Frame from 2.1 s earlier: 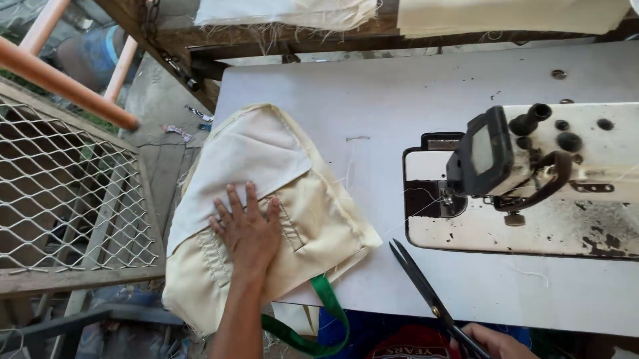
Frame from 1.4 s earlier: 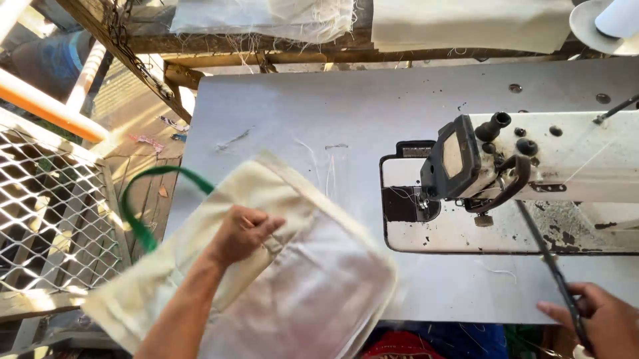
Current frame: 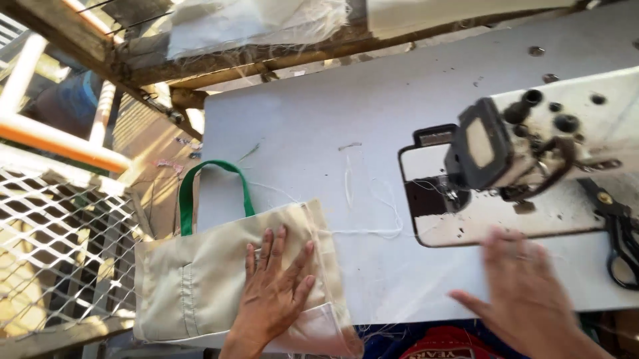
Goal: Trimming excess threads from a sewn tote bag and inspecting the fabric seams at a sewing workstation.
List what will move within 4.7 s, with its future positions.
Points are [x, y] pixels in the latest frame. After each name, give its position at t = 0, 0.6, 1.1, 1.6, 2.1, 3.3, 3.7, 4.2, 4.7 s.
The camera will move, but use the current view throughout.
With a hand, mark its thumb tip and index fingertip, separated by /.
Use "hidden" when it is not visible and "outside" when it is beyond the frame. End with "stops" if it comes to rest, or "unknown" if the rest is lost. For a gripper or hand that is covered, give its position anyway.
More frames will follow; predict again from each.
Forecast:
cream tote bag with green handle: [243, 284] [249, 272] [269, 252] [285, 254] [293, 245] [283, 258] [283, 258] [283, 258] [277, 256]
black scissors: [611, 214] [611, 214] [611, 214] [595, 216] [588, 346] [469, 302] [468, 312] [467, 285] [412, 266]
tangle of white thread: [384, 231] [431, 252] [482, 274] [507, 280] [514, 278] [446, 228] [412, 213] hidden hidden
left hand: [314, 277]/[314, 240] [274, 219]/[259, 192] [325, 194]/[314, 161] [405, 267]/[393, 242] [420, 259]/[414, 269] [422, 184]/[419, 190] [416, 176]/[413, 185] [39, 274]/[35, 258] [333, 256]/[322, 230]
right hand: [450, 296]/[482, 234] [325, 268]/[327, 219] [405, 349]/[404, 283] [609, 271]/[618, 236] outside/[578, 332] [468, 358]/[487, 305] outside/[480, 332] [471, 325]/[471, 317] [406, 293]/[421, 291]

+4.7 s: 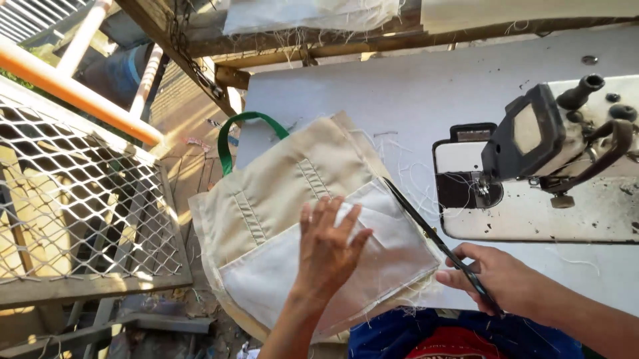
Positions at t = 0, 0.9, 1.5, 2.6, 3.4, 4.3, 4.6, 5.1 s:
cream tote bag with green handle: [312, 224] [312, 228] [304, 205] [317, 198] stops
black scissors: [444, 249] [395, 194] [481, 283] [510, 320] [496, 315] [472, 310] [449, 311] [414, 315]
left hand: [367, 230]/[357, 206] [383, 247]/[377, 223] [376, 238]/[388, 203] [373, 327]/[372, 331] [373, 333]/[371, 337] [388, 315]/[362, 333] [365, 313]/[366, 328] [370, 316]/[369, 333]
right hand: [436, 274]/[449, 277] [384, 213]/[399, 214] [520, 332]/[504, 305] [575, 352]/[556, 341] [560, 340]/[545, 338] [530, 331]/[524, 328] [503, 329]/[495, 332] [462, 334]/[463, 339]

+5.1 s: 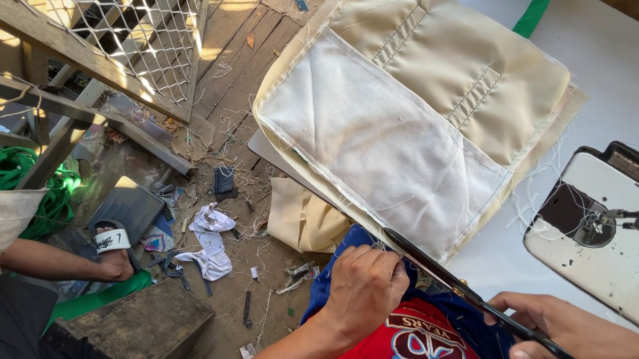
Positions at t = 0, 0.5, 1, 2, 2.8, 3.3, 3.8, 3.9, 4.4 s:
cream tote bag with green handle: [411, 115] [411, 115] [411, 115] [411, 115] [411, 115] [411, 115] [409, 110] [400, 121] [390, 120]
black scissors: [471, 296] [460, 292] [445, 283] [403, 259] [438, 293] [560, 322] outside outside outside
left hand: [398, 262]/[390, 277] [380, 237]/[367, 254] [379, 238]/[369, 254] [375, 255]/[364, 270] [243, 324]/[243, 318] [393, 314]/[389, 312] [458, 293]/[475, 232] [433, 285]/[456, 240] [420, 251]/[425, 242]
right hand: [494, 335]/[472, 331] [491, 332]/[473, 331] [473, 321]/[452, 316] [429, 298]/[424, 290] [480, 343]/[466, 309] unknown

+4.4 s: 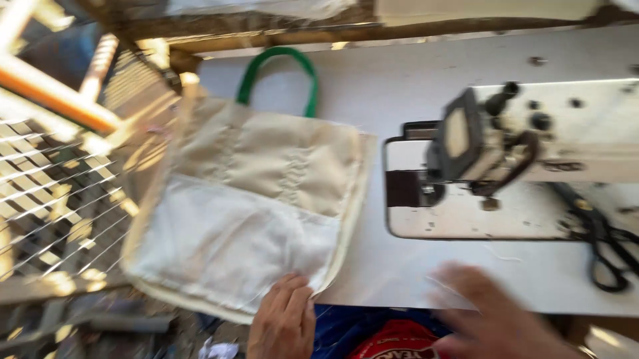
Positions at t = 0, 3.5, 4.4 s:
left hand: [307, 296]/[311, 284] [329, 258]/[334, 253] [334, 263]/[326, 258]
right hand: [446, 337]/[443, 280] [370, 215]/[365, 221] [373, 222]/[366, 217]

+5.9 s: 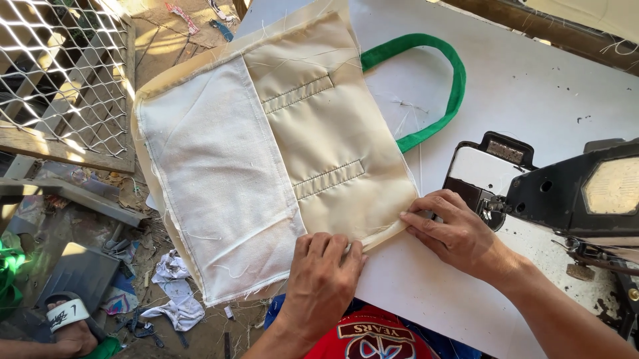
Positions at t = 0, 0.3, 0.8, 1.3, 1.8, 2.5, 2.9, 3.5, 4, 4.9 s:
cream tote bag with green handle: [275, 160] [275, 157] [274, 158] [273, 159] [274, 160] [274, 160] [274, 161] [275, 162] [271, 163] [288, 139]
left hand: [362, 254]/[357, 241] [349, 260]/[360, 248] [345, 254]/[353, 238] [348, 256]/[360, 244] [339, 250]/[352, 235] [354, 253]/[348, 255] [349, 248]/[338, 255] [348, 249]/[336, 256] [344, 240]/[351, 231] [347, 245]/[402, 236]
right hand: [411, 229]/[401, 218] [413, 237]/[407, 229] [412, 225]/[408, 220] [417, 221]/[411, 217] [418, 224]/[410, 220] [416, 224]/[420, 225] [421, 221]/[424, 214] [412, 222]/[422, 224] [412, 221]/[421, 220] [417, 222]/[422, 199]

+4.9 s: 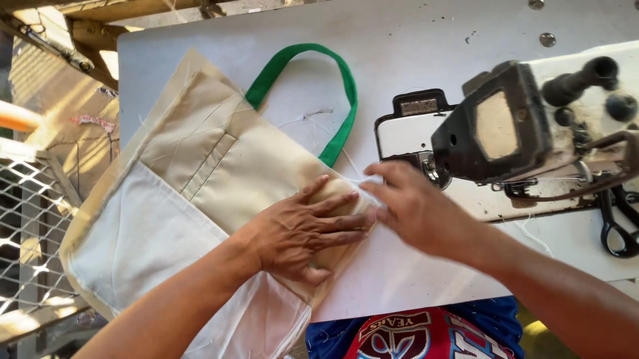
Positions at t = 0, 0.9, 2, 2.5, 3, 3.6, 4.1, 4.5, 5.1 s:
cream tote bag with green handle: [215, 214] [331, 290] [328, 275] [327, 267] [325, 271] [322, 261] [318, 265] [312, 247] [325, 272]
left hand: [325, 272]/[368, 235] [445, 264]/[443, 200] [450, 256]/[446, 201] [451, 254]/[443, 198] [450, 249]/[442, 194] [441, 252]/[444, 226] [482, 318]/[450, 325] [448, 323]/[445, 301] [467, 326]/[456, 320]
right hand: [372, 219]/[366, 193] [446, 237]/[439, 197] outside unknown

